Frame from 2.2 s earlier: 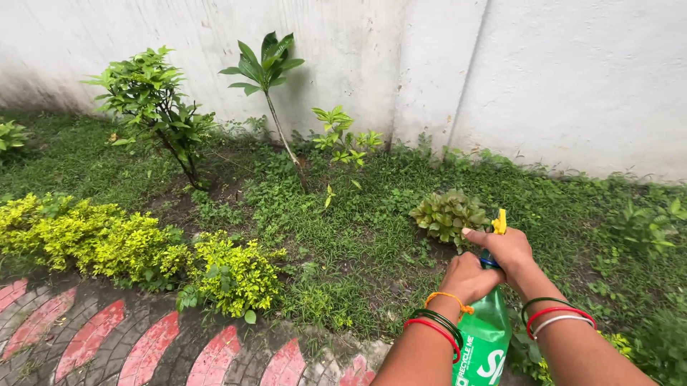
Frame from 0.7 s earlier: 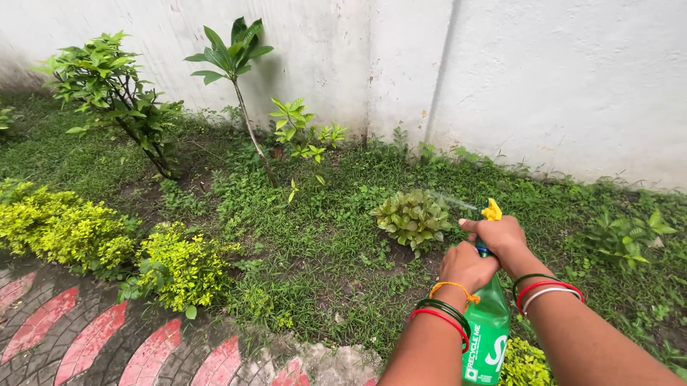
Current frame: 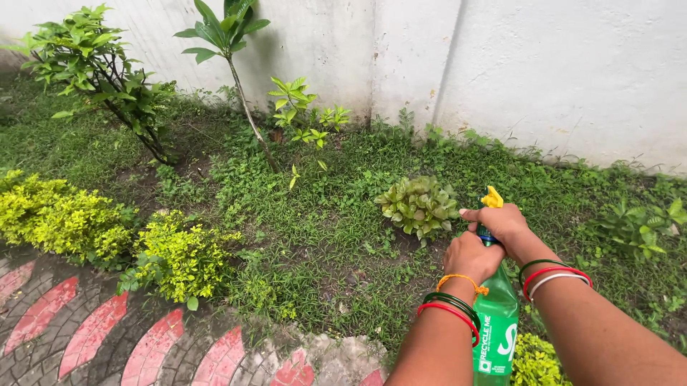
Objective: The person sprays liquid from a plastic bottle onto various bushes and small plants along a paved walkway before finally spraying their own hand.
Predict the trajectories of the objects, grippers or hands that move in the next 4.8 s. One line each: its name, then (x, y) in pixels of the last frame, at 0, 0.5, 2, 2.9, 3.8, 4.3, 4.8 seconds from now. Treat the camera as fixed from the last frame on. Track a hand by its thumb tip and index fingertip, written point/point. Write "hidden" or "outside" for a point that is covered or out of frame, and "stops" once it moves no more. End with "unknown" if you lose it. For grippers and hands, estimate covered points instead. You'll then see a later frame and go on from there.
green plastic spray bottle with yellow trigger: (495, 297) (527, 294) (516, 353) outside outside outside outside
left hand: (502, 247)/(481, 243) (533, 247)/(508, 249) (528, 308)/(504, 302) (533, 379)/(505, 365) (529, 368)/(503, 359) (522, 363)/(497, 351) (517, 353)/(494, 339)
right hand: (462, 215)/(475, 227) (483, 216)/(495, 225) (484, 260)/(498, 273) (476, 310)/(491, 312) (478, 302)/(493, 306) (478, 296)/(500, 304) (478, 289)/(493, 296)

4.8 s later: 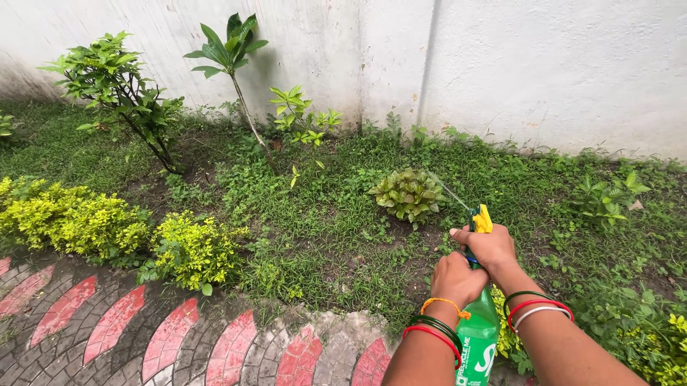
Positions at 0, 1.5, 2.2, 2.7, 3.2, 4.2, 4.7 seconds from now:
green plastic spray bottle with yellow trigger: (478, 309) (495, 301) (641, 335) outside outside (676, 308) (676, 308)
left hand: (483, 271)/(468, 269) (514, 261)/(489, 264) (671, 293)/(633, 291) outside outside/(682, 269) outside/(676, 267) outside/(677, 269)
right hand: (454, 233)/(467, 240) (471, 227)/(483, 221) (612, 243)/(628, 258) (676, 252)/outside (672, 226)/outside (668, 226)/(686, 252) (672, 225)/outside

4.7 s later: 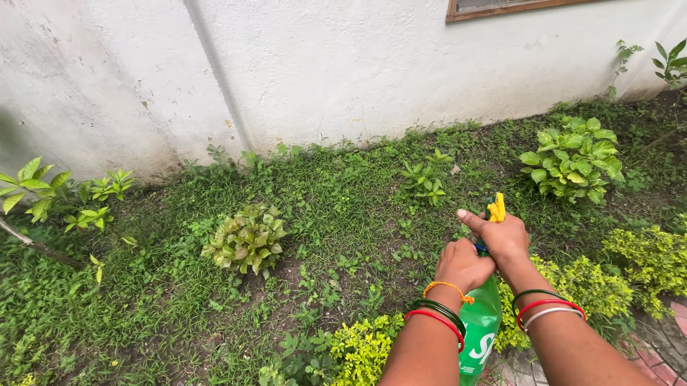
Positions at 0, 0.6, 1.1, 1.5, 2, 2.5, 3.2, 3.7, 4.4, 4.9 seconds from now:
green plastic spray bottle with yellow trigger: (483, 300) (489, 303) (497, 311) (500, 315) (481, 331) (384, 345) (258, 351) (254, 323) (254, 289) (244, 315)
left hand: (488, 262)/(476, 260) (502, 263)/(484, 260) (508, 271)/(490, 266) (517, 278)/(495, 273) (501, 294)/(476, 287) (388, 302)/(369, 297) (252, 304)/(246, 302) (246, 275)/(242, 277) (246, 250)/(246, 253) (239, 278)/(236, 284)
right hand: (462, 215)/(482, 227) (471, 216)/(490, 228) (481, 223)/(507, 241) (483, 229)/(504, 240) (459, 242)/(480, 245) (347, 258)/(368, 256) (226, 263)/(254, 270) (213, 245)/(247, 252) (212, 226)/(241, 224) (212, 250)/(241, 250)

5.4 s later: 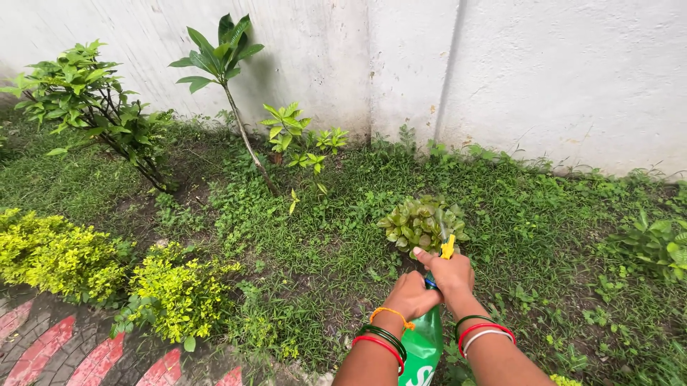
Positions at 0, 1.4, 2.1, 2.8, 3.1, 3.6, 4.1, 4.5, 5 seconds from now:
green plastic spray bottle with yellow trigger: (426, 330) outside outside outside outside outside (225, 356) (157, 285) (150, 202)
left hand: (441, 296)/(425, 293) (392, 369)/(388, 353) outside/(366, 383) outside/(335, 372) outside/(321, 369) (298, 372)/(307, 352) (230, 318)/(237, 313) (161, 238)/(166, 241) (151, 213)/(144, 170)
right hand: (417, 252)/(433, 264) (387, 304)/(404, 321) (361, 327)/(381, 346) (337, 315)/(356, 342) (324, 311)/(358, 331) (305, 301)/(334, 320) (223, 259)/(260, 255) (134, 203)/(160, 186) (138, 142)/(148, 121)

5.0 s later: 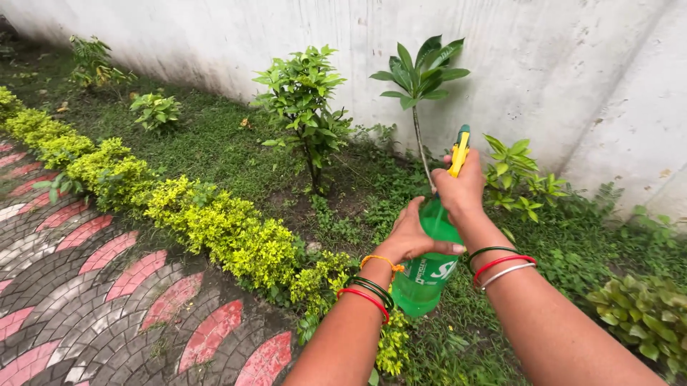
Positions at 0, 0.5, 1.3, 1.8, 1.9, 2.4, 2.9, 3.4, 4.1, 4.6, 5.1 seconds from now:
green plastic spray bottle with yellow trigger: (436, 236) (413, 226) (400, 237) (405, 240) (407, 241) (415, 248) (414, 263) (421, 290) (400, 282) (351, 255) (318, 250)
left hand: (461, 253)/(417, 197) (421, 238)/(412, 198) (401, 243)/(399, 215) (401, 249)/(402, 217) (403, 251)/(403, 217) (414, 261)/(408, 222) (418, 280)/(407, 237) (424, 308)/(417, 265) (402, 300)/(390, 260) (350, 268)/(346, 233) (308, 260)/(315, 229)
right hand: (437, 171)/(454, 152) (414, 149)/(433, 143) (391, 163)/(407, 169) (401, 163)/(421, 165) (408, 161)/(429, 168) (413, 161)/(432, 169) (412, 174)/(428, 182) (420, 190)/(436, 214) (401, 189)/(412, 203) (344, 170)/(359, 175) (316, 169)/(334, 170)

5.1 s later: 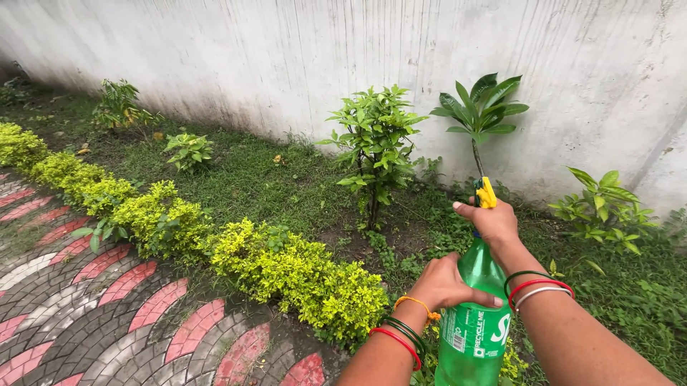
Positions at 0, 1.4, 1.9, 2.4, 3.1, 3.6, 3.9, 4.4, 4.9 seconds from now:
green plastic spray bottle with yellow trigger: (478, 292) (459, 298) (400, 242) (369, 213) (353, 207) (356, 222) (353, 231) (350, 230) (351, 223)
left hand: (496, 306)/(462, 269) (462, 315)/(448, 278) (403, 248)/(391, 228) (368, 215)/(360, 204) (343, 206)/(344, 198) (343, 218)/(348, 215) (341, 229)/(347, 222) (341, 228)/(347, 221) (341, 220)/(347, 212)
right hand: (457, 206)/(471, 206) (451, 214)/(470, 211) (381, 178)/(394, 177) (356, 155)/(371, 158) (356, 147)/(371, 163) (361, 165)/(374, 181) (356, 174)/(368, 190) (354, 170)/(365, 187) (354, 162)/(370, 180)

